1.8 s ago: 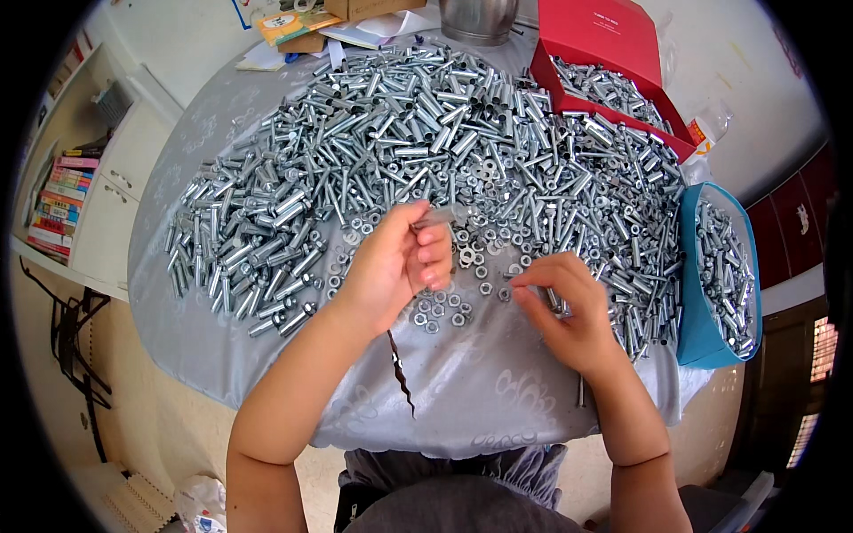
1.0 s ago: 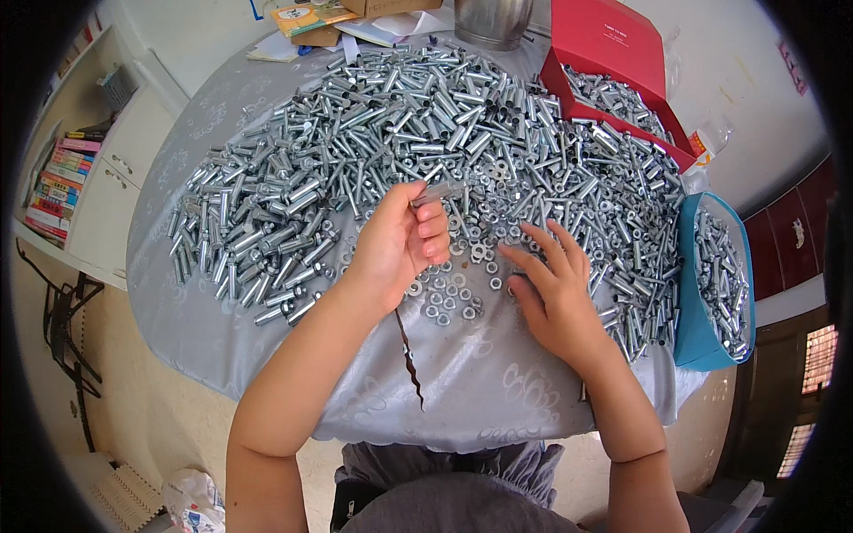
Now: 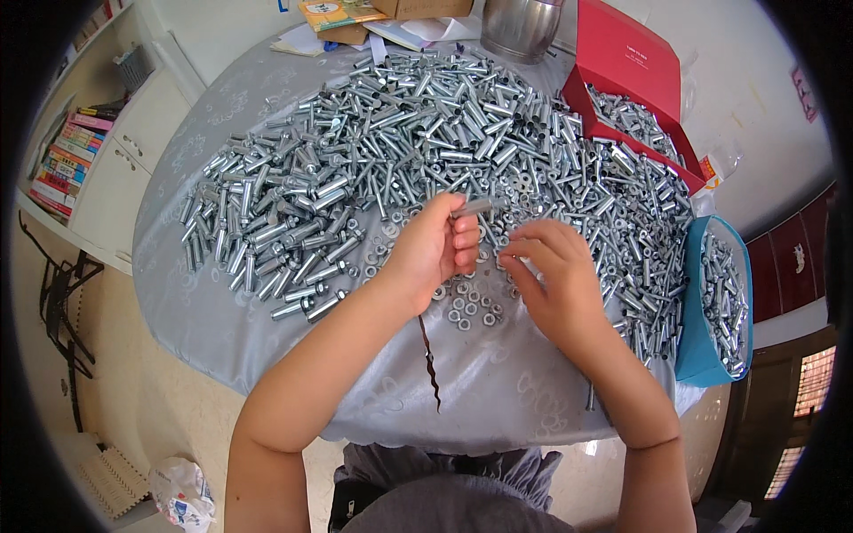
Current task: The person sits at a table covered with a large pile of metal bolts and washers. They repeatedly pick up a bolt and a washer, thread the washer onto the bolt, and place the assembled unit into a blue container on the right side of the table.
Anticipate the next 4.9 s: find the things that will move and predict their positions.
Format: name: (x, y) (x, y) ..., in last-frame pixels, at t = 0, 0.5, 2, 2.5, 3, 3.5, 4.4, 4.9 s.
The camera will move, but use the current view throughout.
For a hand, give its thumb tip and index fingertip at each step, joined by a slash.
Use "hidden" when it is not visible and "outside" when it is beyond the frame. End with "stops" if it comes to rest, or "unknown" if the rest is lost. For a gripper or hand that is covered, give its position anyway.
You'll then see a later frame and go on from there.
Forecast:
steel sleeve anchor bolt: (473, 208) (522, 265) (527, 275) (533, 271) (511, 243) (515, 249) (534, 269) (534, 276)
small steel washer: (501, 259) (551, 275) (553, 282) (554, 280) hidden hidden hidden hidden
steel hex nut: (528, 292) (528, 292) (528, 292) (528, 292) (535, 297) (546, 281) (564, 276) (562, 287)
left hand: (462, 198)/(456, 231) (510, 242)/(493, 280) (516, 253)/(496, 284) (520, 242)/(503, 282) (495, 217)/(481, 262) (501, 222)/(485, 266) (520, 240)/(502, 286) (523, 247)/(502, 292)
right hand: (514, 266)/(517, 256) (559, 282)/(556, 280) (557, 287)/(559, 281) (561, 288)/(559, 274) (544, 309)/(542, 293) (549, 294)/(552, 276) (556, 291)/(565, 274) (555, 302)/(563, 305)

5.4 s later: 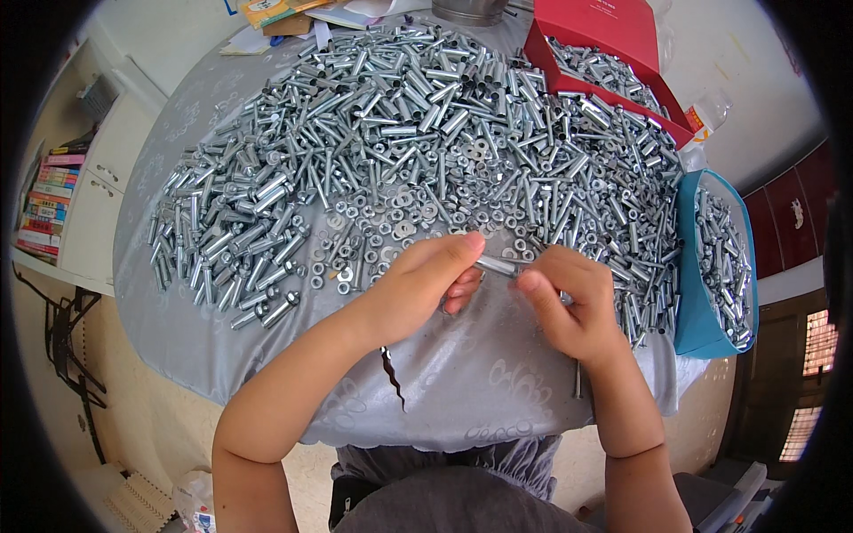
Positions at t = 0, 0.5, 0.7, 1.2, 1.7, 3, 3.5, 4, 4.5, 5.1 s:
steel sleeve anchor bolt: (494, 265) (493, 265) (495, 264) (494, 265) (497, 267) (505, 276) (503, 278) (483, 290) (494, 305) (488, 300)
steel hex nut: (522, 273) (524, 276) (526, 272) (521, 272) (524, 275) (530, 278) (518, 286) (506, 293) hidden hidden
left hand: (474, 227)/(460, 282) (477, 230)/(459, 284) (477, 229)/(461, 282) (477, 233)/(459, 283) (480, 237)/(462, 286) (492, 266)/(481, 292) (495, 284)/(477, 281) (477, 257)/(456, 300) (479, 279)/(445, 306) (471, 283)/(448, 293)
right hand: (517, 287)/(529, 278) (512, 288)/(526, 280) (512, 294)/(530, 283) (508, 290)/(518, 268) (510, 292)/(523, 278) (523, 278)/(526, 290) (532, 259)/(536, 307) (494, 309)/(504, 286) (509, 302)/(512, 323) (506, 274)/(518, 324)

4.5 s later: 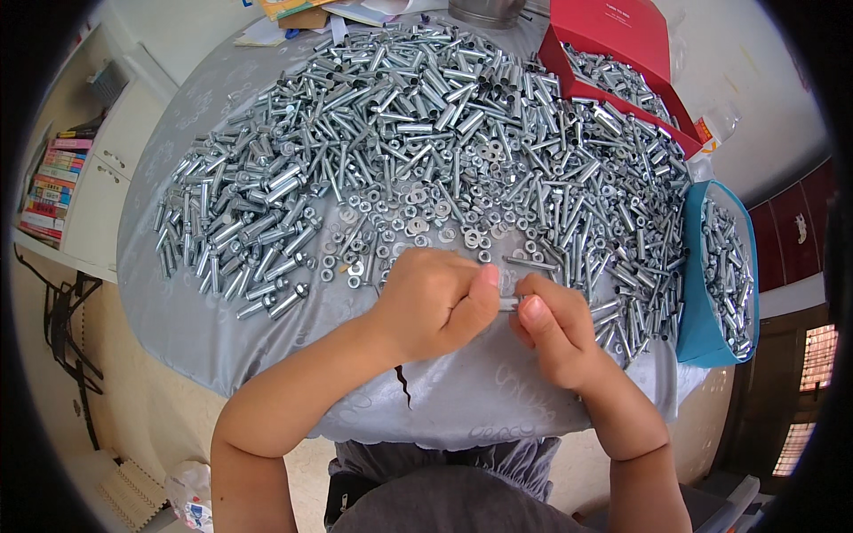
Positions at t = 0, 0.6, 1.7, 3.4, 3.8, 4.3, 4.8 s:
thin steel bolt: hidden hidden hidden hidden (368, 215) (464, 267) (416, 218)
left hand: (492, 277)/(457, 304) (484, 281)/(460, 291) (241, 119)/(265, 136) (419, 167)/(401, 130) (347, 147)/(363, 144) (472, 245)/(510, 219) (416, 193)/(448, 187)
right hand: (521, 301)/(522, 323) (518, 274)/(528, 324) (558, 242)/(559, 282) unknown

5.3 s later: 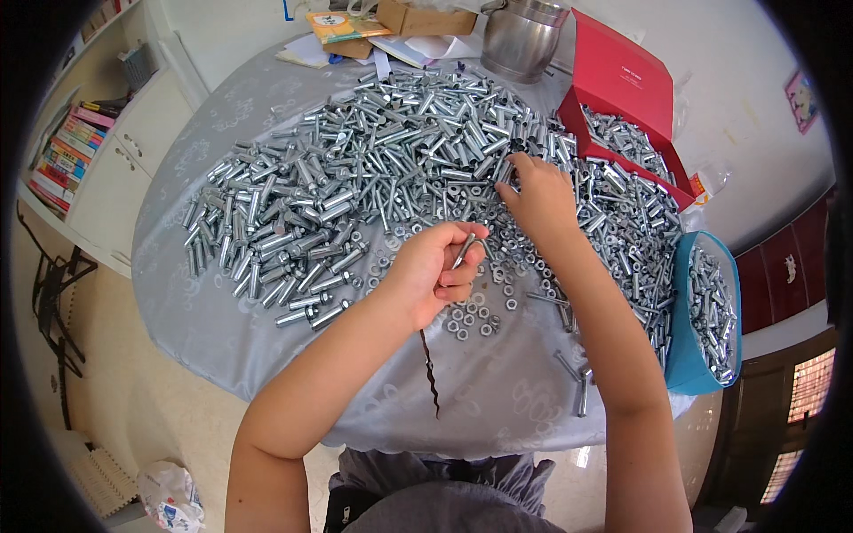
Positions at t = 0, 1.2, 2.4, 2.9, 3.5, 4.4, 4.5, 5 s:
thin steel bolt: (462, 252) (494, 290) (511, 314) (512, 320) (512, 280) hidden hidden hidden
steel sleeve tube: (505, 173) (542, 303) (547, 320) (541, 321) (530, 285) hidden hidden hidden
left hand: (465, 236)/(483, 236) (525, 290)/(520, 290) (541, 333)/(539, 296) (551, 336)/(542, 308) (528, 285)/(528, 287) (503, 271)/(499, 281) (495, 252)/(492, 268) (503, 256)/(499, 272)
right hand: (504, 186)/(520, 172) (532, 317)/(539, 291) (532, 330)/(540, 311) (525, 333)/(533, 311) (536, 315)/(540, 286) (551, 304)/(551, 296) (548, 305)/(548, 297) (542, 306)/(544, 299)

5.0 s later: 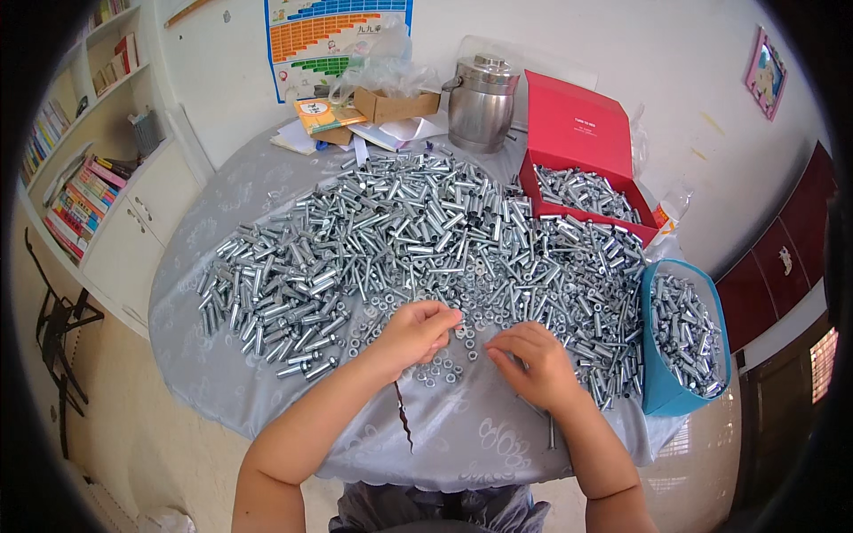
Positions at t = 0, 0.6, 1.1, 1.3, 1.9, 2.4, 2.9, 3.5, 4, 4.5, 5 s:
flat steel washer: hidden hidden hidden hidden (468, 331) (478, 346) (483, 353) (472, 352) hidden hidden hidden
left hand: (458, 314)/(457, 328) (459, 314)/(459, 329) (458, 313)/(458, 327) (457, 311)/(455, 327) (460, 317)/(460, 331) (472, 338)/(471, 348) (481, 340)/(477, 362) (466, 310)/(476, 356) (480, 337)/(481, 351) (467, 331)/(458, 352) (462, 322)/(455, 343)
right hand: (498, 353)/(499, 347) (501, 352)/(502, 346) (497, 353)/(495, 340) (494, 349)/(478, 329) (485, 342)/(477, 331) (486, 347)/(482, 345) (487, 353)/(488, 348) (481, 357)/(477, 342) (477, 358)/(476, 344) (500, 342)/(495, 334) (505, 347)/(501, 338)

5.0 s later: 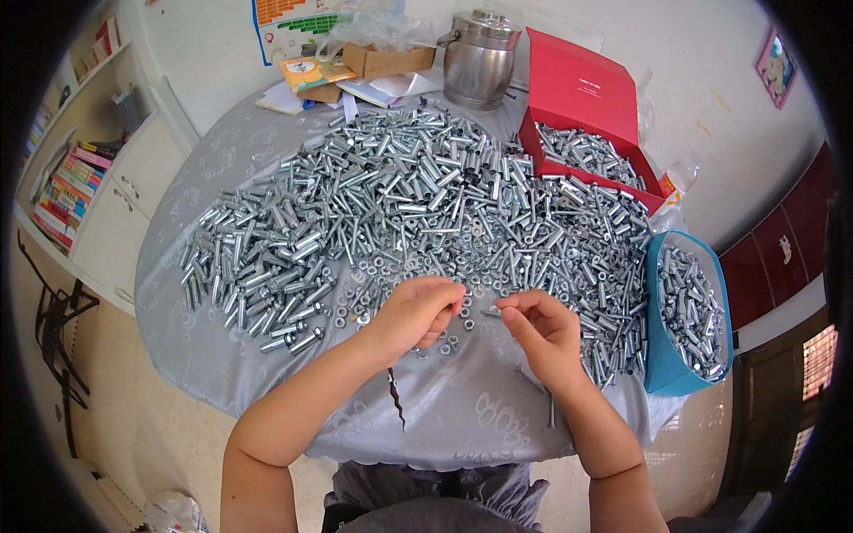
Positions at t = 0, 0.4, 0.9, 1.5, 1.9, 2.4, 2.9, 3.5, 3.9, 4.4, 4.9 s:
thin steel bolt: hidden hidden (433, 295) (446, 296) (450, 296) (462, 308) (475, 321) (474, 325) (474, 329) hidden hidden
small steel washer: hidden hidden hidden hidden hidden (487, 295) (485, 323) (478, 327) (480, 328) hidden hidden
left hand: (458, 289)/(451, 311) (456, 288)/(452, 311) (438, 279)/(445, 297) (446, 283)/(451, 303) (449, 283)/(454, 304) (453, 289)/(458, 308) (472, 323)/(473, 340) (472, 326)/(474, 341) (472, 320)/(472, 338) (480, 313)/(479, 327) (452, 300)/(456, 315)
right hand: (506, 316)/(501, 306) (494, 325)/(491, 312) (504, 307)/(496, 286) (499, 305)/(495, 294) (495, 301)/(492, 287) (497, 301)/(499, 292) (492, 323)/(488, 313) (486, 328)/(482, 317) (487, 327)/(483, 319) (480, 337)/(477, 315) (497, 322)/(495, 305)

